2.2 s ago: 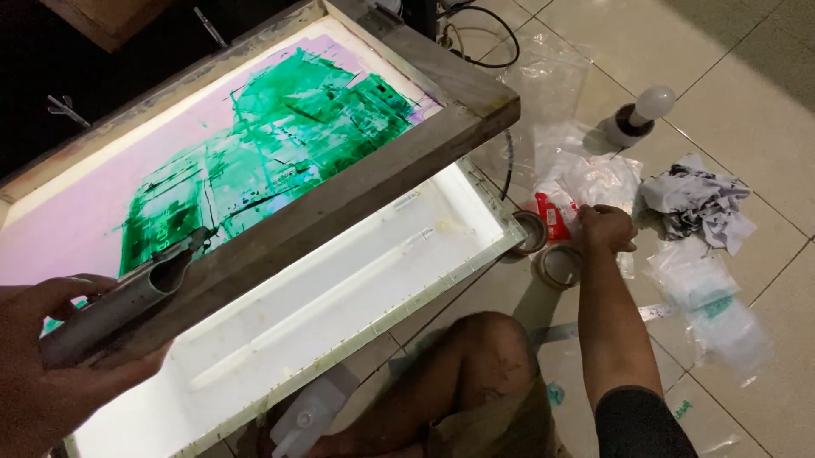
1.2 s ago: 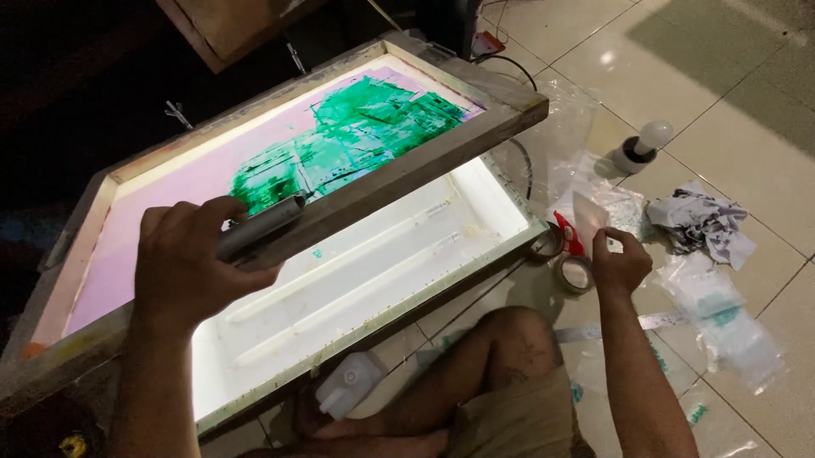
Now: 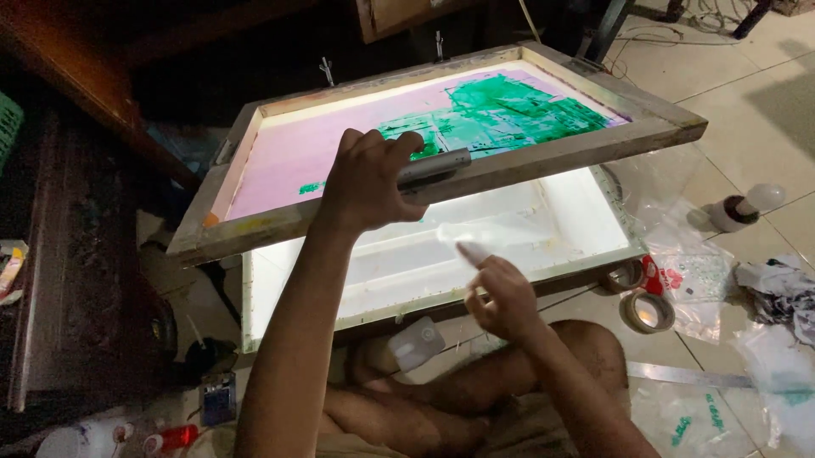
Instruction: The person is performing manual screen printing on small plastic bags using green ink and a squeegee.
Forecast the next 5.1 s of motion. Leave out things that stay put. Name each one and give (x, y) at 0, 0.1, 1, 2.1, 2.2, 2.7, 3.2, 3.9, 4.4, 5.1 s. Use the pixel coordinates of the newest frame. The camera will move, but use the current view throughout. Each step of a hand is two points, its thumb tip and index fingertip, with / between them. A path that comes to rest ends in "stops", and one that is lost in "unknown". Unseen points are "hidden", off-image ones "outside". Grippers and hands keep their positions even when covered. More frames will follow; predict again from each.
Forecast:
small clear plastic bag: (481, 237) (487, 287) (439, 270) (446, 260) (446, 260) (430, 248) (427, 246) (427, 240) (428, 232) (428, 230)
small clear plastic bag: hidden hidden (471, 395) (651, 308) stops
right hand: (466, 285)/(467, 291) (445, 318)/(449, 317) (469, 370)/(476, 369) (603, 276)/(611, 269) (499, 303)/(497, 287) (428, 266)/(421, 243) (426, 262)/(424, 235) (417, 274)/(411, 246) (425, 248)/(426, 224) (428, 246)/(433, 221)

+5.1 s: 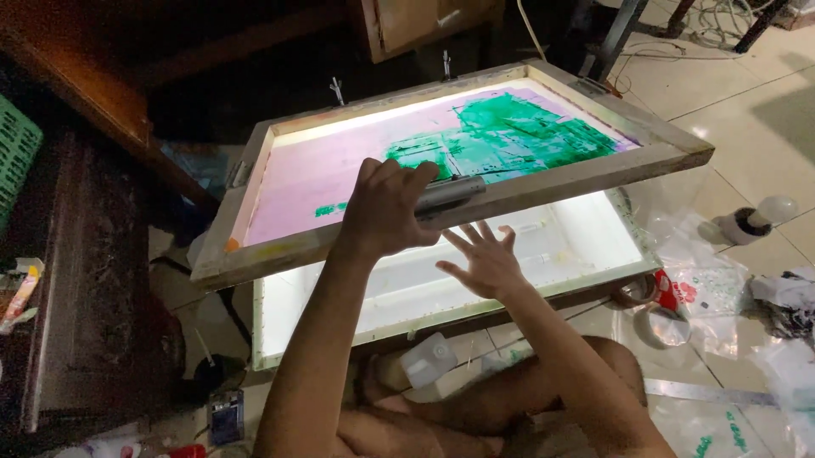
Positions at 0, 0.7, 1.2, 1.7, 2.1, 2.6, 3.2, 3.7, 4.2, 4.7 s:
wooden screen printing frame: (437, 159) (438, 159) (437, 159) (437, 159) (436, 159) (437, 160) (438, 190) stops
metal-handled squeegee: (448, 192) (448, 193) (448, 193) (448, 194) (447, 194) (447, 194) (450, 252) (443, 261) (447, 265) (428, 187)
left hand: (432, 231)/(433, 178) (427, 231)/(434, 180) (428, 232)/(433, 180) (427, 232)/(432, 180) (427, 232)/(432, 181) (429, 233)/(434, 182) (438, 280)/(441, 259) (439, 294)/(436, 269) (419, 298)/(396, 291) (420, 296)/(397, 296)
right hand: (440, 262)/(444, 236) (438, 263)/(445, 238) (436, 265)/(445, 237) (435, 266)/(445, 235) (435, 265)/(446, 237) (436, 267)/(444, 233) (494, 303)/(494, 298) (473, 284)/(444, 265) (465, 269)/(445, 263) (442, 179)/(432, 182)

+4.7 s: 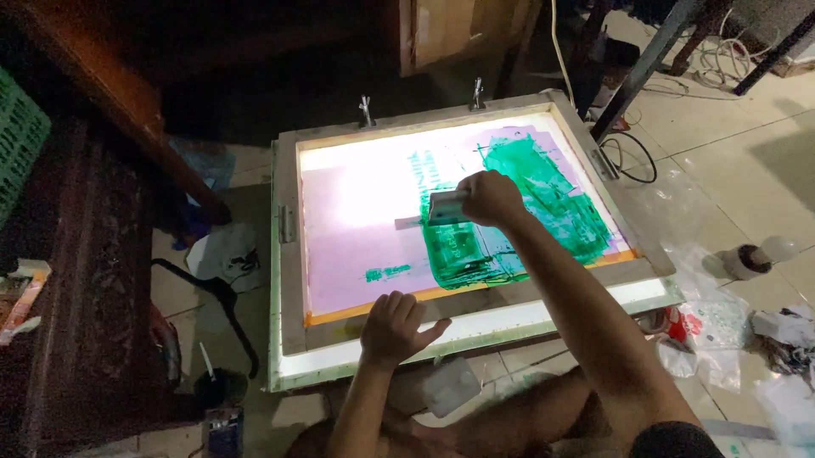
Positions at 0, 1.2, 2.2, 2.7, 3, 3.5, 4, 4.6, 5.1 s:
wooden screen printing frame: (456, 214) (456, 214) (456, 214) (456, 214) (456, 214) (456, 214) (463, 196) (473, 157) (471, 161)
metal-handled squeegee: (452, 206) (446, 219) (480, 247) (494, 237) (474, 282) (475, 279) (483, 252) (505, 163) (506, 165)
left hand: (443, 318)/(419, 317) (443, 320)/(416, 322) (443, 320)/(414, 319) (443, 320)/(415, 318) (445, 321)/(436, 302) (466, 309)/(478, 288) (467, 286)/(502, 252) (483, 213)/(496, 143) (483, 208)/(498, 147)
right hand: (468, 198)/(456, 200) (463, 216)/(461, 219) (498, 243)/(490, 244) (518, 233)/(503, 232) (500, 291)/(476, 285) (525, 326)/(519, 310) (524, 328)/(517, 317) (493, 270)/(495, 250) (499, 248)/(507, 247)

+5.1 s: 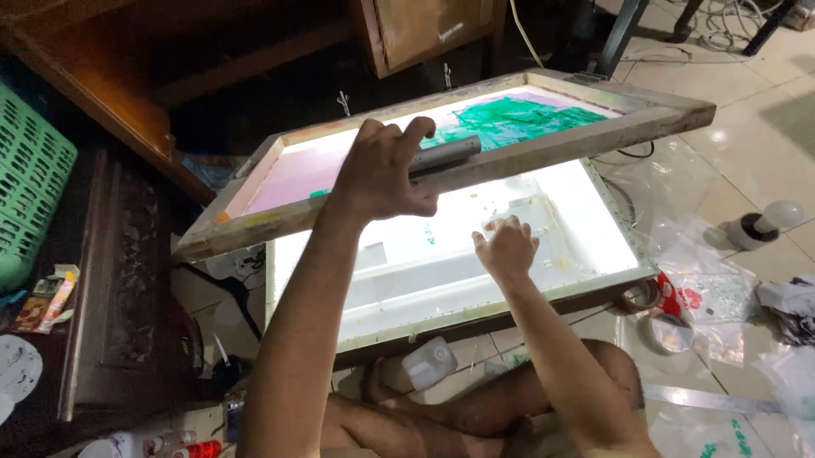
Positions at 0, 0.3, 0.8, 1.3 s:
small clear plastic bag: (436, 235) (435, 235) (431, 232) (473, 267)
right hand: (479, 233)/(488, 232) (477, 232)/(479, 234) (470, 226)/(484, 215) (520, 283)/(537, 269)

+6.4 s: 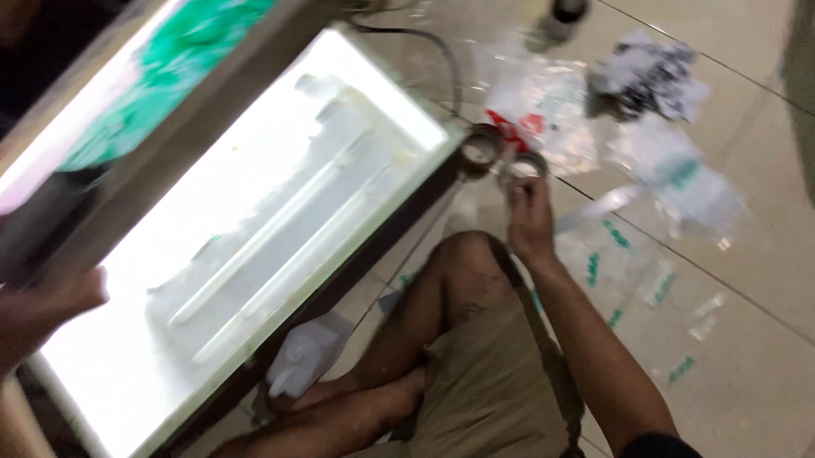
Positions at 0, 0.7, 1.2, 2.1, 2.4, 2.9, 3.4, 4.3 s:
wooden screen printing frame: (121, 95) outside outside outside outside outside outside outside
metal-handled squeegee: (51, 229) (4, 196) outside outside outside (8, 196) (21, 200) (10, 206)
small clear plastic bag: (520, 176) (228, 220) (221, 240) (198, 280) (208, 282) (201, 278) (216, 250) (213, 225)
left hand: (99, 263)/(57, 227) (83, 263)/outside (62, 256)/outside (50, 260)/outside (55, 259)/outside (66, 262)/outside (75, 263)/outside (65, 267)/outside
right hand: (518, 188)/(516, 185) (251, 226)/(246, 227) (251, 229)/(246, 220) (217, 339)/(191, 291) (220, 327)/(211, 273) (208, 334)/(202, 290) (232, 229)/(226, 210) (222, 175)/(236, 173)

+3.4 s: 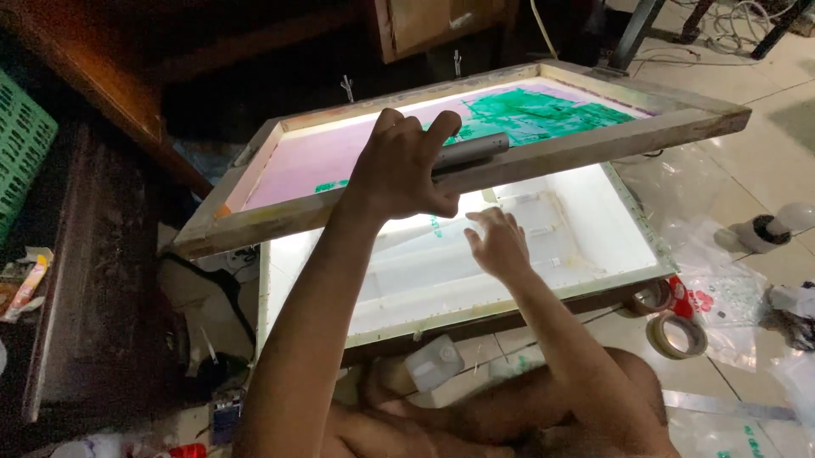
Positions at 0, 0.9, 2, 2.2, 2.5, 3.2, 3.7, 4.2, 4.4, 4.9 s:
small clear plastic bag: (439, 242) (435, 225) stops
right hand: (464, 234)/(464, 220) (470, 197)/(476, 201) (485, 199)/(490, 195) (481, 199)/(490, 190) (479, 192)/(486, 187) (485, 204)/(490, 201) (463, 212)/(479, 186) (431, 229)/(463, 203) (431, 229)/(464, 205) (439, 219)/(476, 180)

